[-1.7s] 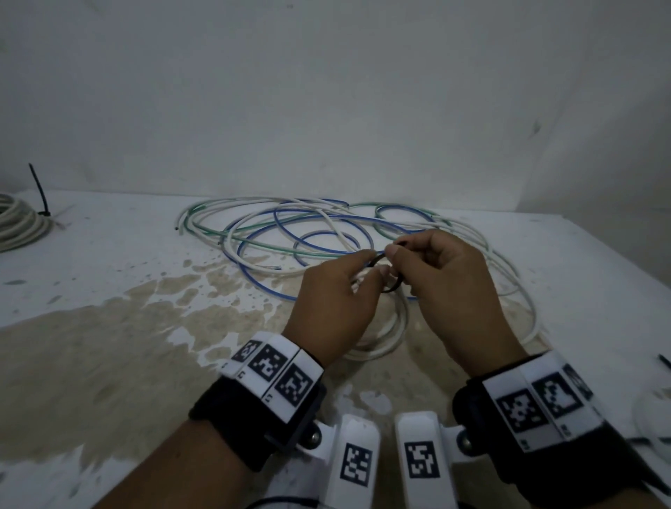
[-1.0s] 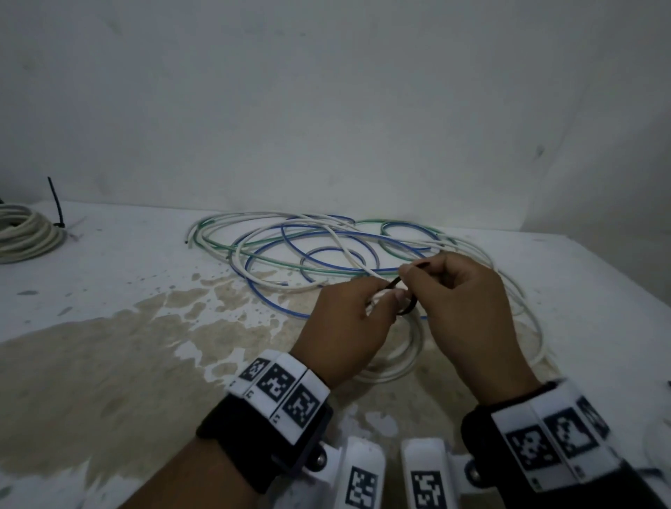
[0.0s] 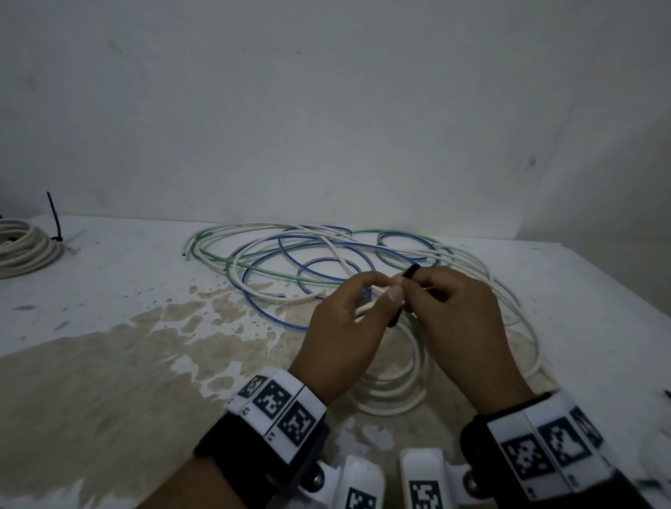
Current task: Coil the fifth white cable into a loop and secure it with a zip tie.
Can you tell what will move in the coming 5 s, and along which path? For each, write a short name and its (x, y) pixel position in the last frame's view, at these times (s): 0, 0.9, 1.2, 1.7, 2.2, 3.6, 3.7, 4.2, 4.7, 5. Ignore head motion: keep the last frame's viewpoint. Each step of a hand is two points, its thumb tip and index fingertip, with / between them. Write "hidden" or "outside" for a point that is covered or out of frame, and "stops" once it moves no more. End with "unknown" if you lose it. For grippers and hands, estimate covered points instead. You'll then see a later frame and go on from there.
white cable: (396, 367) (337, 321) (309, 306) (368, 335) (366, 336) (364, 327) (366, 327) (374, 345) (377, 352) (382, 353)
black zip tie: (404, 283) (303, 261) (247, 256) (347, 275) (347, 274) (343, 262) (346, 262) (382, 279) (402, 280) (403, 276)
left hand: (402, 286)/(403, 290) (303, 255)/(309, 268) (246, 250)/(258, 263) (340, 272)/(351, 278) (339, 270)/(350, 277) (342, 271)/(343, 264) (346, 273)/(348, 266) (382, 295)/(378, 282) (390, 305)/(390, 297) (383, 297)/(387, 293)
right hand: (395, 279)/(391, 287) (425, 274)/(429, 275) (391, 305)/(386, 313) (404, 275)/(392, 252) (391, 293)/(381, 290) (387, 291)/(385, 293) (384, 289)/(383, 291) (383, 278)/(379, 264) (415, 261)/(402, 264) (413, 262)/(403, 265)

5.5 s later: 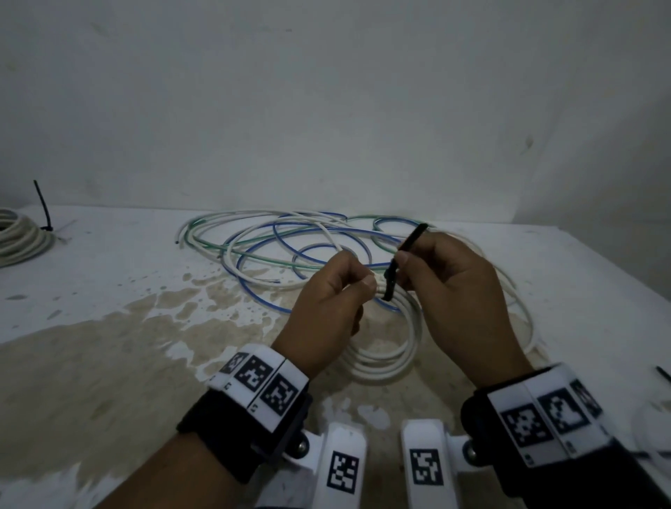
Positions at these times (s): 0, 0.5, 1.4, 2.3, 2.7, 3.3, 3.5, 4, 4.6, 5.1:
white cable: (383, 336) (378, 337) (384, 336) (381, 345) (370, 329) (168, 297) (88, 289) (57, 249) outside outside
black zip tie: (399, 257) (408, 259) (397, 258) (389, 258) (322, 262) (42, 281) outside (32, 255) outside outside
left hand: (374, 277)/(363, 288) (375, 279)/(368, 293) (377, 274)/(373, 287) (372, 273)/(379, 277) (338, 274)/(342, 282) (93, 285)/(113, 281) outside outside outside outside
right hand: (401, 252)/(396, 257) (404, 254)/(407, 266) (400, 249)/(392, 253) (392, 254)/(389, 265) (366, 278)/(352, 285) (184, 295)/(174, 307) (101, 269)/(122, 276) (43, 248)/(35, 255) outside (5, 203)/outside

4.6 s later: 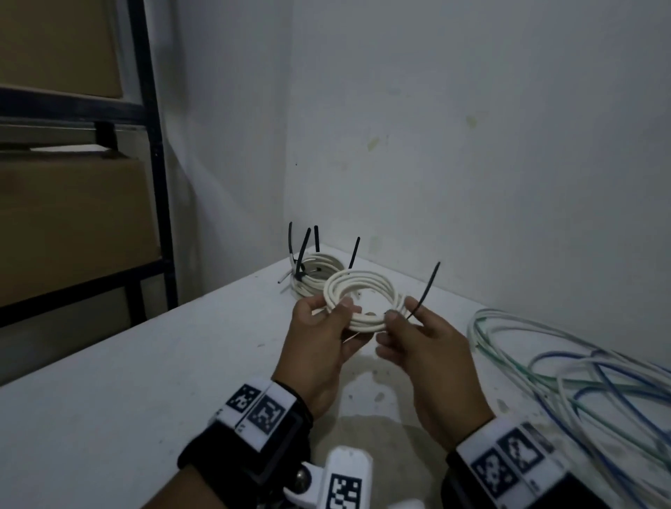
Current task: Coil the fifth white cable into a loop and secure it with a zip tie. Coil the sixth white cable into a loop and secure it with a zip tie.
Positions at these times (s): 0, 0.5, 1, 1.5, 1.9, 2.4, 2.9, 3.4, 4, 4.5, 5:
white cable: (364, 300) (338, 252) (322, 261) stops
black zip tie: (424, 294) (378, 240) (361, 242) (365, 247) (361, 251) (363, 260) stops
left hand: (346, 297)/(343, 290) (268, 300)/(271, 296) (260, 307)/(265, 301) (261, 307)/(267, 302) (263, 306)/(267, 302) (261, 307)/(267, 303) (315, 308)/(332, 300) outside outside outside outside
right hand: (388, 311)/(386, 301) (359, 263)/(361, 256) (344, 264)/(344, 264) (342, 263)/(345, 269) (337, 266)/(340, 275) (341, 282)/(358, 279) (582, 445)/(621, 488) outside outside unknown

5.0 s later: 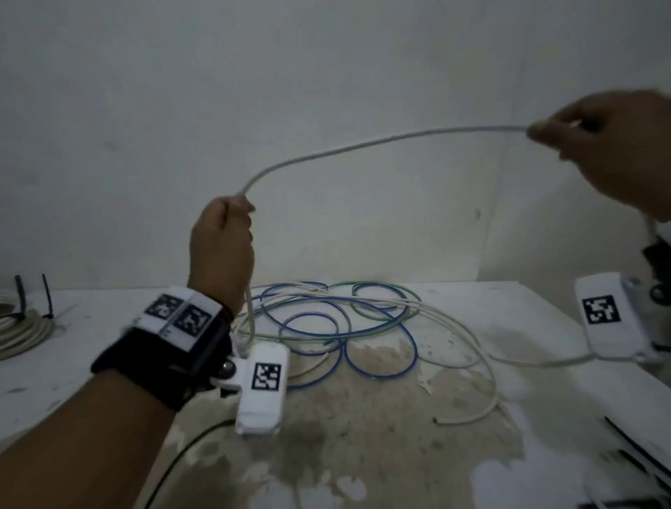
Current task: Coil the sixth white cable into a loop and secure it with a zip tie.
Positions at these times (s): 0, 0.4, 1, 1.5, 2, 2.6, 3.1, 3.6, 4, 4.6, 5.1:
white cable: (388, 139) (331, 150) (380, 208) (320, 264) (229, 299) (186, 212) (158, 240) (193, 287) (209, 313) (214, 324) (177, 320)
left hand: (238, 199)/(253, 214) (119, 148)/(146, 162) (280, 281)/(287, 289) (258, 274)/(267, 286) (227, 241)/(240, 246) (104, 169)/(96, 172) (50, 186)/(68, 197) (110, 217)/(138, 250) (141, 245)/(157, 269) (166, 275)/(165, 293) (109, 276)/(113, 298)
right hand: (526, 118)/(536, 135) (486, 276)/(498, 307) (473, 225)/(455, 234) (371, 278)/(352, 293) (218, 373)/(219, 409) (377, 353)/(374, 347) (346, 331)/(342, 316) (212, 385)/(208, 406) (280, 385)/(285, 401) (305, 344)/(325, 363) (343, 297)/(362, 313)

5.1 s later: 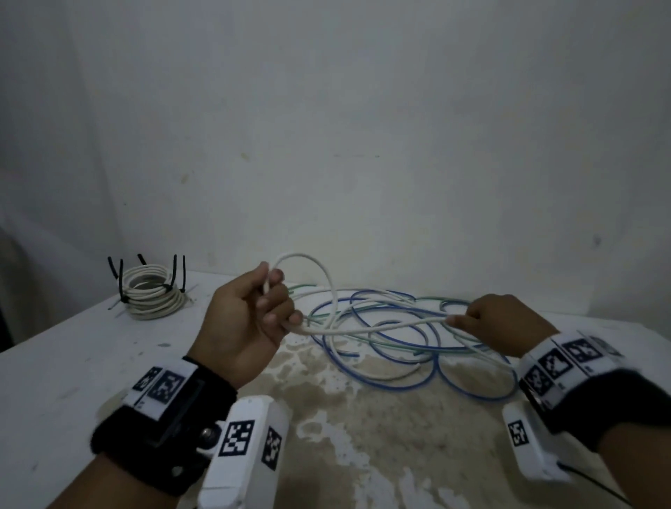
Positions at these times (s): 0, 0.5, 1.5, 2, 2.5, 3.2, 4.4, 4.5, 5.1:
white cable: (309, 306) (360, 281) (347, 305) (367, 298) (386, 285) (389, 288) (468, 317) (456, 337) (454, 380)
left hand: (270, 262)/(277, 280) (336, 295)/(356, 312) (330, 268)/(352, 289) (361, 270)/(389, 288) (374, 271)/(405, 279) (381, 283)/(407, 282) (379, 295)/(397, 298) (380, 295)/(401, 305) (446, 324)/(461, 347)
right hand: (450, 310)/(473, 328) (395, 260)/(384, 277) (352, 323)/(345, 327) (366, 297)/(349, 311) (388, 292)/(375, 314) (391, 301)/(371, 303) (528, 297)/(500, 302) (506, 310)/(478, 318) (456, 330)/(452, 360)

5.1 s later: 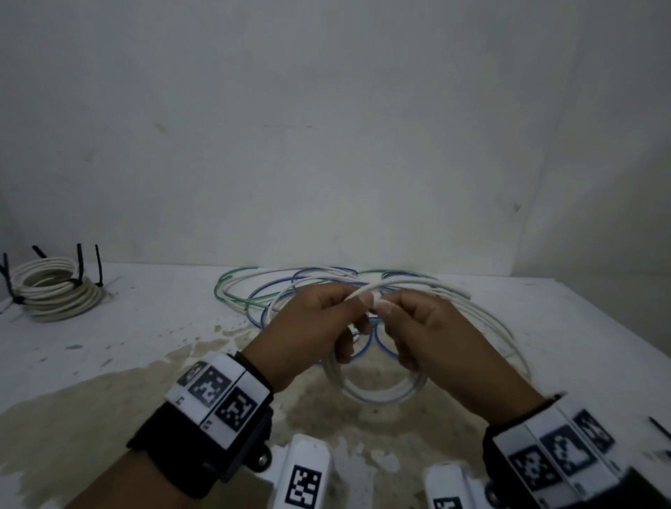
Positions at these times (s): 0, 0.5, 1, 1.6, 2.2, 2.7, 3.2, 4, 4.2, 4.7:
white cable: (375, 346) (368, 350) (400, 367) (459, 418) (477, 435) (453, 423) (453, 417) (401, 357) (391, 357) (374, 353)
black zip tie: hidden hidden hidden hidden (657, 506) (617, 507) (666, 454) (441, 376) (411, 361) (380, 335)
left hand: (368, 292)/(382, 313) (368, 297)/(357, 329) (388, 308)/(375, 345) (450, 330)/(462, 353) (458, 360)/(470, 377) (435, 361)/(456, 360) (431, 362)/(455, 360) (375, 321)/(390, 318) (372, 322)/(385, 320) (357, 320)/(372, 318)
right hand: (376, 296)/(373, 327) (401, 289)/(402, 254) (409, 341)/(408, 303) (458, 344)/(460, 363) outside (625, 502)/(603, 468) (626, 410)/(629, 410) (430, 366)/(419, 362) (401, 351)/(394, 358) (399, 332)/(383, 337)

